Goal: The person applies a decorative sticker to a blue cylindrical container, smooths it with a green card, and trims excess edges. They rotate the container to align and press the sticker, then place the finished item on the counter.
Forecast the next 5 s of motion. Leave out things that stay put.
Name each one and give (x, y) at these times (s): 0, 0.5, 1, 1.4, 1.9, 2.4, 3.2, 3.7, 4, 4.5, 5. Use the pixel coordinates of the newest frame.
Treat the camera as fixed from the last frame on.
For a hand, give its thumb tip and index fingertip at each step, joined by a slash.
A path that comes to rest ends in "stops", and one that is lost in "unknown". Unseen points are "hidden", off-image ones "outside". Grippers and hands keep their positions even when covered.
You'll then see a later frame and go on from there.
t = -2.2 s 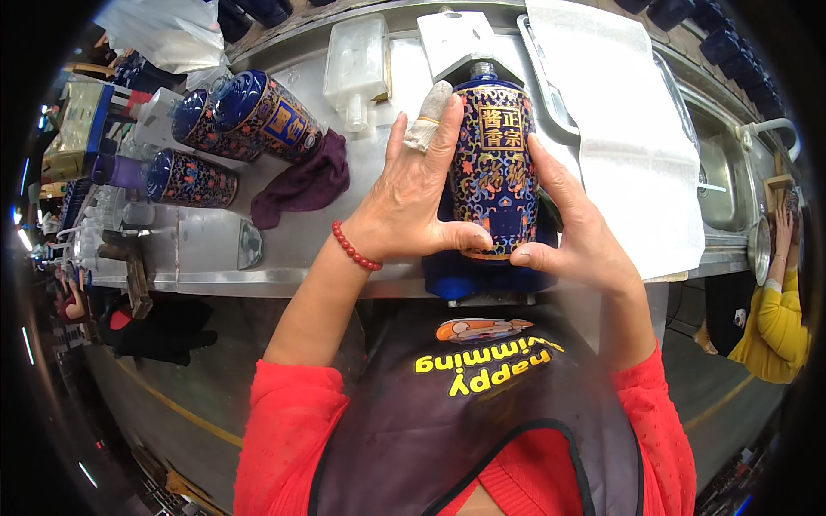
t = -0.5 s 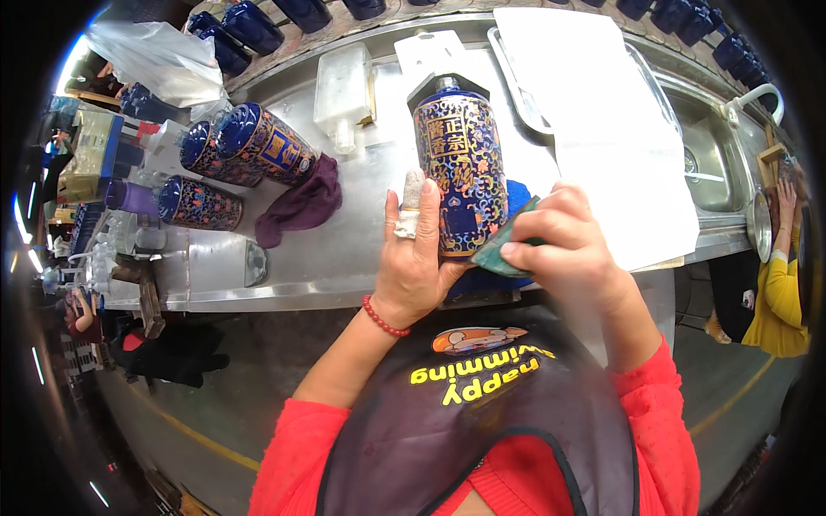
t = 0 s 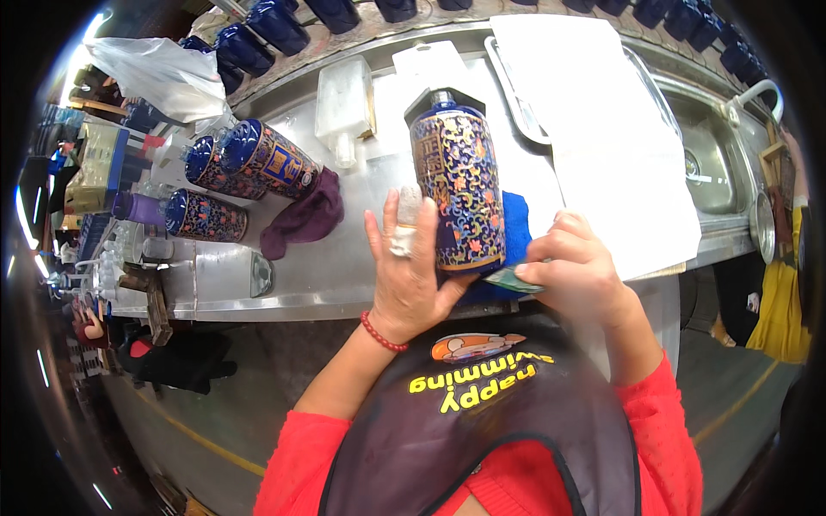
green scraper card: (514, 280) hidden hidden hidden hidden hidden (507, 159) (506, 155) (509, 153) (500, 156) (539, 118)
left hand: (475, 270)/(420, 198) (465, 270)/(465, 217) (456, 270)/(479, 251) (464, 223)/(436, 142) (476, 195)/(452, 121) (484, 189)/(456, 114) (455, 158)/(443, 116) (462, 162)/(447, 116) (460, 165)/(443, 117) (460, 180)/(440, 124) (485, 279)/(461, 204)
right hand: (532, 283)/(526, 272) (540, 221)/(522, 181) (503, 275)/(499, 223) (497, 282)/(504, 215) (496, 284)/(498, 215) (495, 284)/(496, 218) (503, 131)/(501, 123) (499, 127)/(497, 119) (503, 125)/(500, 120) (498, 129)/(495, 119) (533, 117)/(526, 92)

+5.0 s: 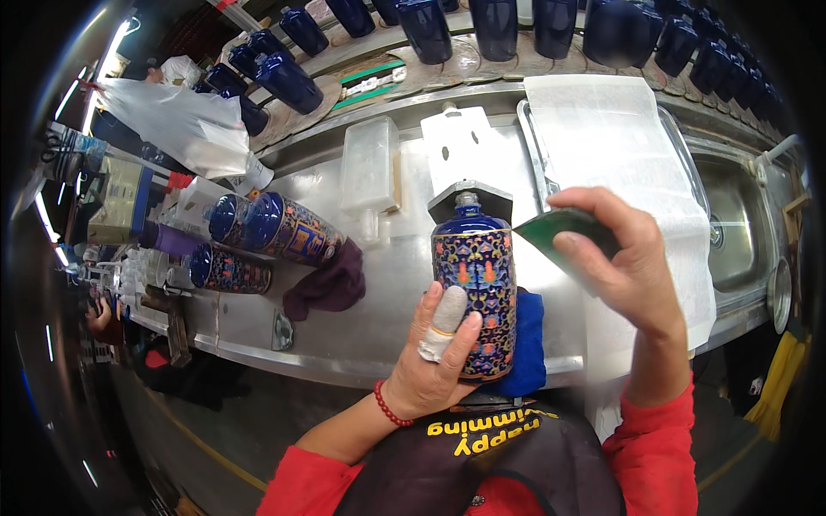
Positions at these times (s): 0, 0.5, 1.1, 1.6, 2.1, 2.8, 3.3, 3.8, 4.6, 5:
green scraper card: (565, 237) (521, 193) (522, 192) (521, 192) (503, 188) (504, 184) (508, 183) (508, 183) (498, 176) (501, 181)
left hand: (495, 371)/(477, 317) (452, 263)/(453, 221) (460, 260)/(462, 226) (467, 265)/(467, 230) (454, 261)/(450, 226) (452, 262)/(457, 227) (471, 259)/(466, 229) (466, 258)/(465, 227) (450, 257)/(452, 234) (452, 256)/(453, 230)
right hand: (559, 241)/(555, 208) (509, 196)/(499, 175) (512, 199)/(498, 176) (511, 200)/(497, 176) (492, 202)/(473, 177) (494, 199)/(474, 177) (497, 198)/(478, 174) (500, 196)/(481, 178) (487, 197)/(465, 178) (490, 194)/(468, 176)

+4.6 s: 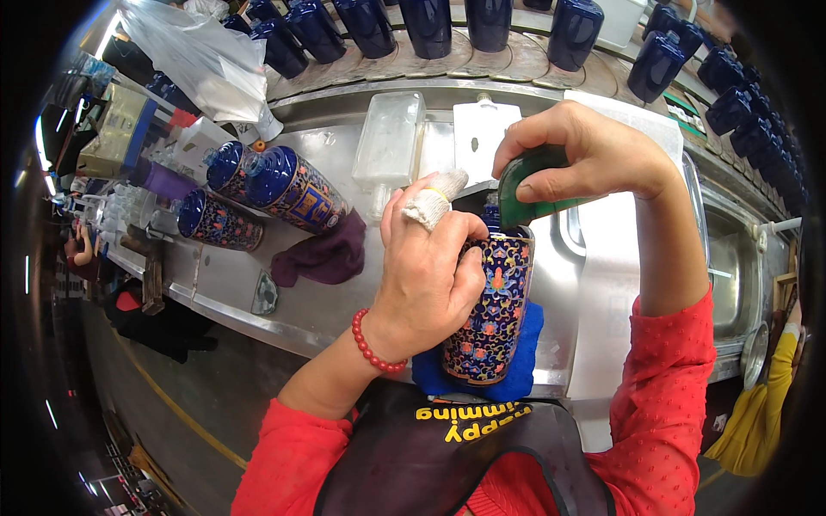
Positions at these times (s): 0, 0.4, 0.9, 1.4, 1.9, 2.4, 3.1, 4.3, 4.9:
left hand: (471, 254)/(478, 232) (473, 255)/(480, 228) (488, 260)/(497, 232) (472, 256)/(475, 226) (470, 257)/(475, 229) (470, 255)/(475, 227) (468, 256)/(473, 232) (475, 252)/(480, 229) (467, 256)/(476, 229)

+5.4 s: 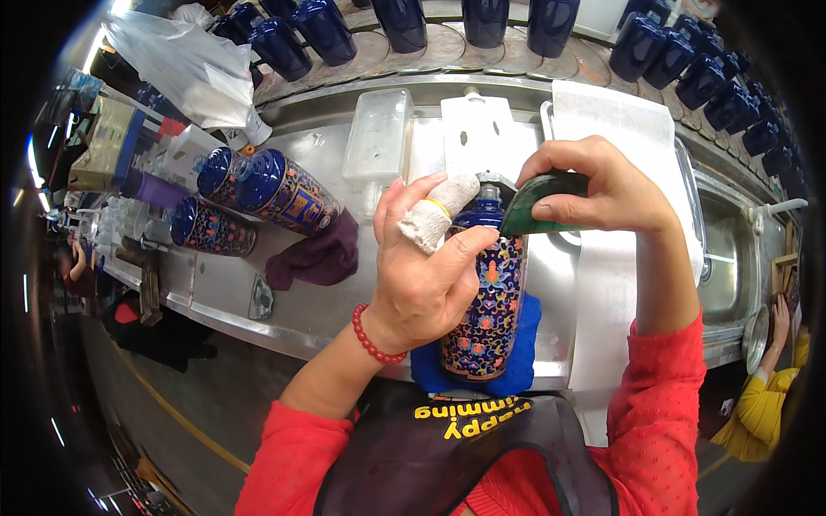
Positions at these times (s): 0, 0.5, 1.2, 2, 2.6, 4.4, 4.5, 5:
green scraper card: (543, 206) (552, 217) (552, 223) (558, 230) (558, 232) hidden hidden hidden
right hand: (535, 217)/(526, 188) (548, 227)/(540, 202) (548, 237)/(542, 209) (546, 218)/(544, 202) (547, 215)/(543, 202) (539, 277)/(510, 228) (542, 267)/(511, 223) (544, 288)/(523, 239)

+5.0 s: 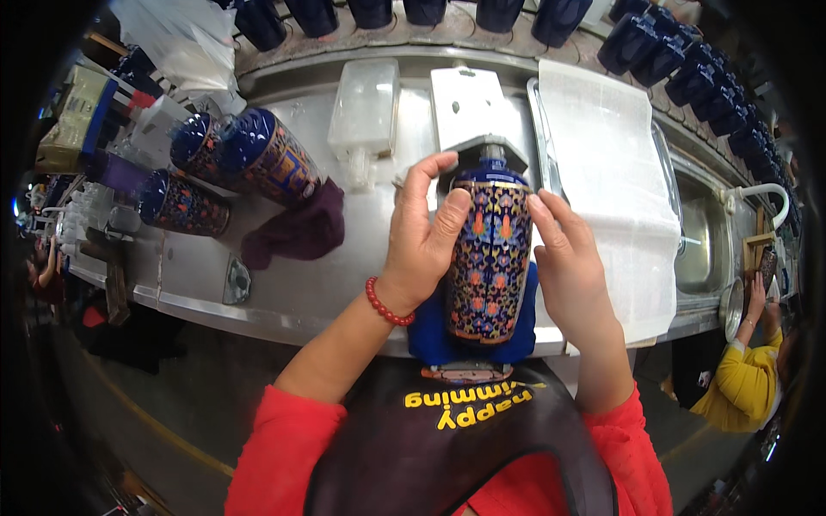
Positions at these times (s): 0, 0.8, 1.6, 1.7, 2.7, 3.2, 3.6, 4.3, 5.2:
left hand: (459, 196)/(451, 169) (484, 335)/(444, 231) (482, 338)/(448, 231) (483, 337)/(447, 231) (490, 357)/(452, 246) (485, 367)/(460, 236) (510, 322)/(475, 191) (528, 296)/(488, 183) (524, 288)/(493, 180)
right hand: (543, 252)/(528, 201) (502, 319)/(521, 257) unknown

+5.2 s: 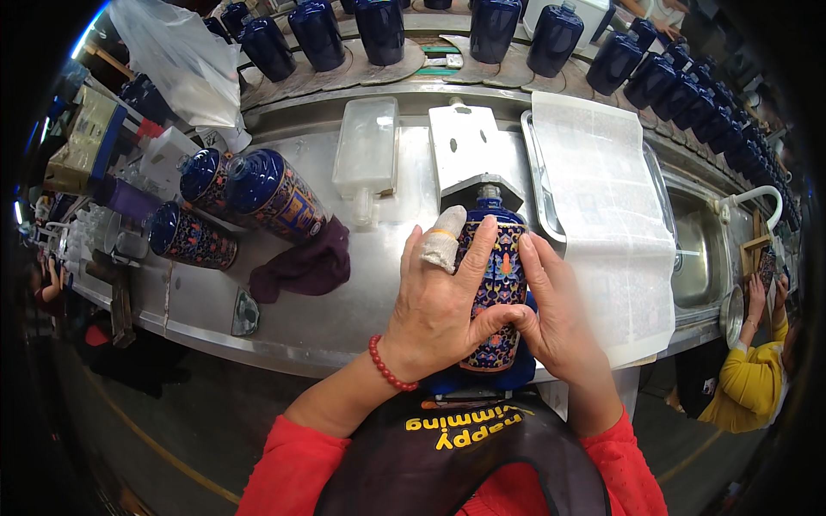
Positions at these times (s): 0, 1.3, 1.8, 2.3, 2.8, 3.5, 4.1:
left hand: (522, 318)/(490, 218) (508, 345)/(481, 246) (508, 353)/(479, 251) (504, 367)/(482, 268) (494, 380)/(479, 290) (486, 359)/(485, 284) (476, 366)/(461, 275)
right hand: (503, 310)/(521, 238) (503, 309)/(505, 244) (506, 312)/(505, 252) (505, 324)/(504, 266) (506, 341)/(503, 288) (501, 351)/(502, 288) (497, 353)/(505, 286)

